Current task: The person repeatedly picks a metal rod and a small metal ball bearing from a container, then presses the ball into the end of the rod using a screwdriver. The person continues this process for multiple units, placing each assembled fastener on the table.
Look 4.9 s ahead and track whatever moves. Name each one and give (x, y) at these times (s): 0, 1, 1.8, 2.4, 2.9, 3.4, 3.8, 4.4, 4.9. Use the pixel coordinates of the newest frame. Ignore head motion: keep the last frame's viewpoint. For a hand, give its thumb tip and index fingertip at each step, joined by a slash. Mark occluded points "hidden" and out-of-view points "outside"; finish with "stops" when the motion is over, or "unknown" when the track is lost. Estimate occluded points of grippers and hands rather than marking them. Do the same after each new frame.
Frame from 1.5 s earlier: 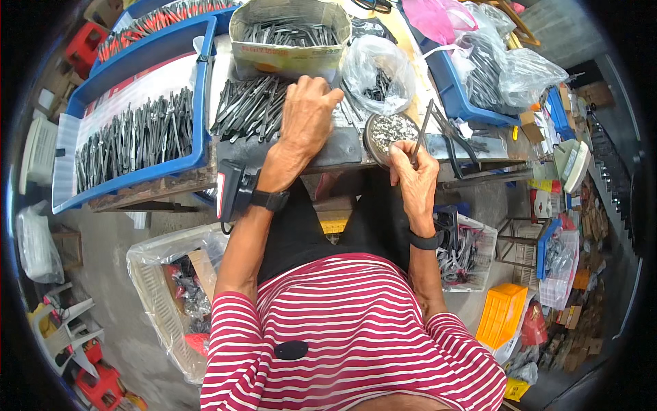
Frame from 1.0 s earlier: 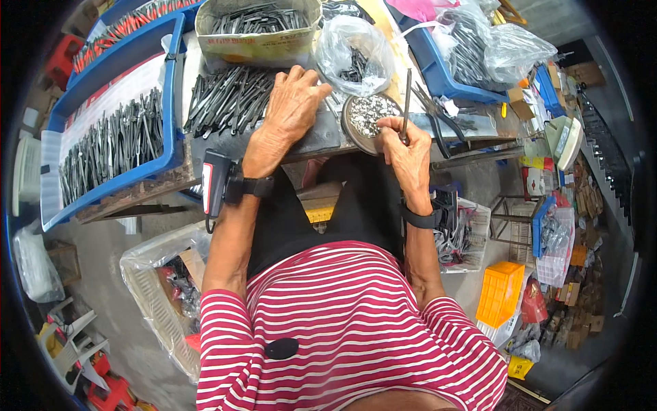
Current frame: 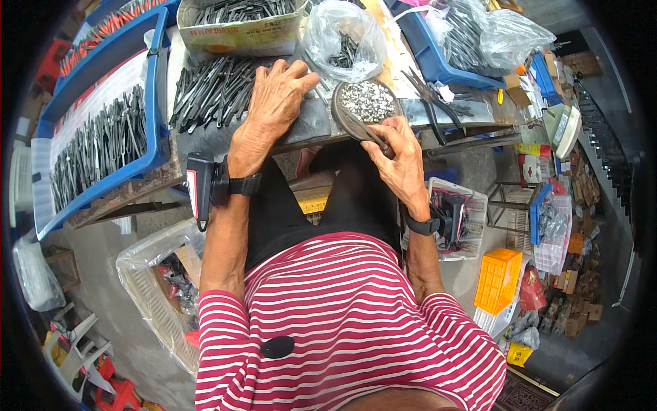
dark-handled screwdriver: (366, 132) (385, 113) (402, 118) (410, 125) (399, 123) (392, 122) (390, 121) (390, 120) (380, 120)
thin dark metal rod: hidden hidden (335, 122) (347, 138) (345, 142) stops
left hand: (297, 87)/(310, 82) (326, 112)/(338, 96) (332, 110)/(330, 92) (340, 147)/(335, 140) (342, 150)/(348, 139) (339, 150)/(344, 137) (340, 150)/(343, 136) (338, 152)/(343, 143) (341, 151)/(343, 142)
right hand: (368, 146)/(373, 130) (376, 136)/(382, 135) (366, 129)/(364, 123) (375, 127)/(374, 117) (362, 133)/(359, 124) (359, 134)/(356, 120) stops

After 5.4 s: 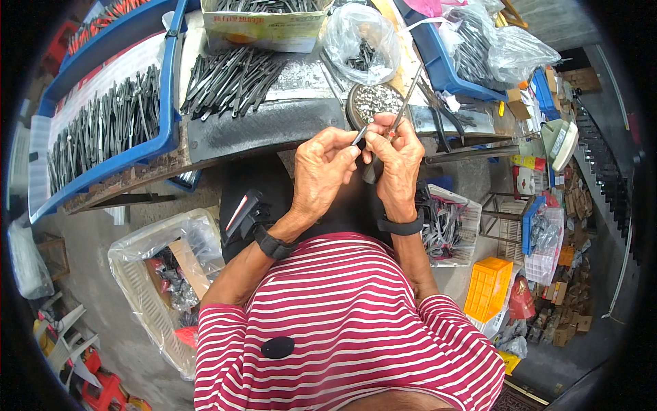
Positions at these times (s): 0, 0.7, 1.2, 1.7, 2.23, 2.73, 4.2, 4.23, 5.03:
dark-handled screwdriver: (395, 124) (393, 126) (392, 124) (392, 125) (393, 125) (394, 125) (360, 49) (361, 49) (387, 74)
thin dark metal rod: (356, 141) (350, 140) (348, 139) (349, 141) (350, 141) (352, 141) (329, 119) (329, 119) (331, 109)
left hand: (357, 149)/(359, 140) (351, 148)/(354, 139) (347, 147)/(352, 139) (349, 150)/(352, 141) (349, 147)/(352, 138) (350, 150)/(355, 142) (330, 125)/(329, 121) (330, 125)/(329, 121) (333, 113)/(330, 107)
right hand: (371, 133)/(377, 120) (367, 132)/(375, 120) (365, 132)/(372, 119) (366, 135)/(373, 121) (368, 133)/(375, 119) (368, 133)/(377, 119) (355, 62)/(360, 60) (354, 63)/(360, 60) (368, 86)/(368, 81)

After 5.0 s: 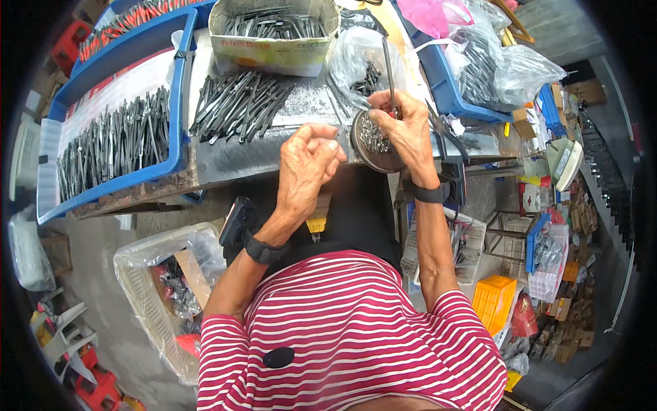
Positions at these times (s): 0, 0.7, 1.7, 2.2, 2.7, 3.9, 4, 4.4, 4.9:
dark-handled screwdriver: (392, 101) (401, 144) (403, 154) (401, 154) (403, 157) (399, 162) (399, 162) (396, 164) (401, 170)
thin dark metal rod: (336, 137) (349, 152) (352, 166) (351, 165) (354, 167) (354, 173) stops
small metal insert piece: hidden (360, 147) (363, 162) (362, 161) (364, 160) (362, 165) stops
left hand: (337, 141)/(335, 134) (357, 158)/(350, 141) (350, 170)/(345, 159) (350, 170)/(345, 160) (353, 170)/(347, 169) (352, 174)/(347, 176) (352, 174)/(348, 176) (350, 173)/(346, 177) (348, 177)/(341, 175)
right hand: (373, 113)/(373, 107) (370, 155)/(370, 146) (376, 152)/(376, 147) (374, 151)/(375, 148) (376, 153)/(376, 150) (369, 159)/(374, 158) (369, 159)/(374, 158) (370, 159)/(372, 160) (368, 164)/(374, 162)

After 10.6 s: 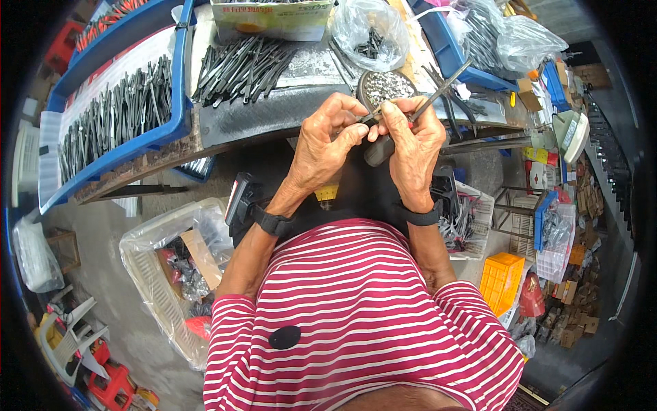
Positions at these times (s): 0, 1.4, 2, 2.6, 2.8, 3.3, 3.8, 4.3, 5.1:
dark-handled screwdriver: (416, 115) (432, 48) (486, 33) (435, 44) (450, 36) (450, 46) (453, 58) (440, 82) (430, 89)
thin dark metal rod: (361, 121) (337, 83) (337, 88) (340, 92) (339, 89) (342, 93) (343, 92) (354, 96) (353, 99)
small metal insert piece: (375, 114) (351, 72) (351, 77) (352, 83) (353, 78) (354, 86) (354, 83) (364, 84) (360, 80)
left hand: (361, 129)/(361, 117) (336, 90)/(334, 82) (336, 94)/(335, 85) (338, 99)/(337, 94) (337, 96)/(335, 91) (339, 98)/(339, 93) (342, 98)/(343, 92) (354, 104)/(354, 97) (342, 114)/(349, 103)
right hand: (387, 106)/(390, 109) (419, 37)/(411, 27) (466, 20)/(462, 11) (407, 39)/(405, 32) (432, 29)/(423, 17) (423, 41)/(422, 33) (427, 50)/(423, 48) (429, 74)/(422, 72) (420, 82)/(414, 79)

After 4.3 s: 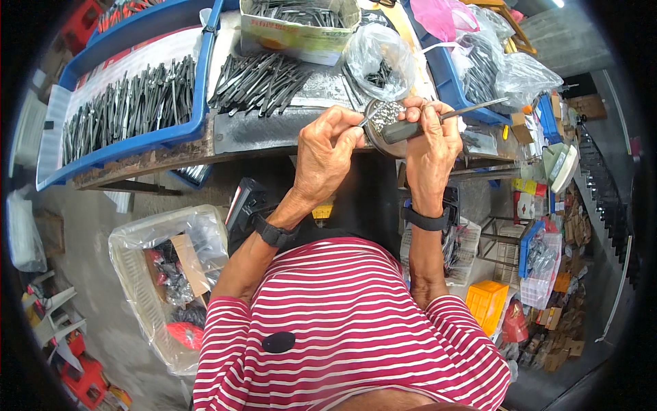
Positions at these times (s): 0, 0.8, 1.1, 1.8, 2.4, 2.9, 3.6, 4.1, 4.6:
dark-handled screwdriver: (441, 116) (432, 121) (453, 112) (506, 103) (449, 126) (444, 161) (409, 155) (386, 161) (407, 152)
thin dark metal rod: (362, 122) (363, 125) (355, 114) (353, 121) (358, 114) (371, 128) (370, 136) (373, 140) (376, 144)
small metal insert piece: (373, 112) (369, 108) (368, 106) (363, 116) (366, 101) (377, 118) (375, 127) (379, 131) (384, 133)
left hand: (362, 129)/(362, 123) (351, 137)/(359, 128) (348, 124)/(352, 118) (350, 125)/(353, 121) (356, 123)/(357, 115) (363, 135)/(367, 128) (363, 144)/(364, 138) (367, 149)/(367, 144) (370, 152)/(371, 147)
right hand: (433, 108)/(426, 105) (424, 115)/(419, 111) (445, 107)/(443, 97) (501, 92)/(504, 77) (437, 118)/(430, 111) (426, 153)/(426, 142) (396, 159)/(412, 137) (387, 164)/(397, 141) (391, 154)/(397, 149)

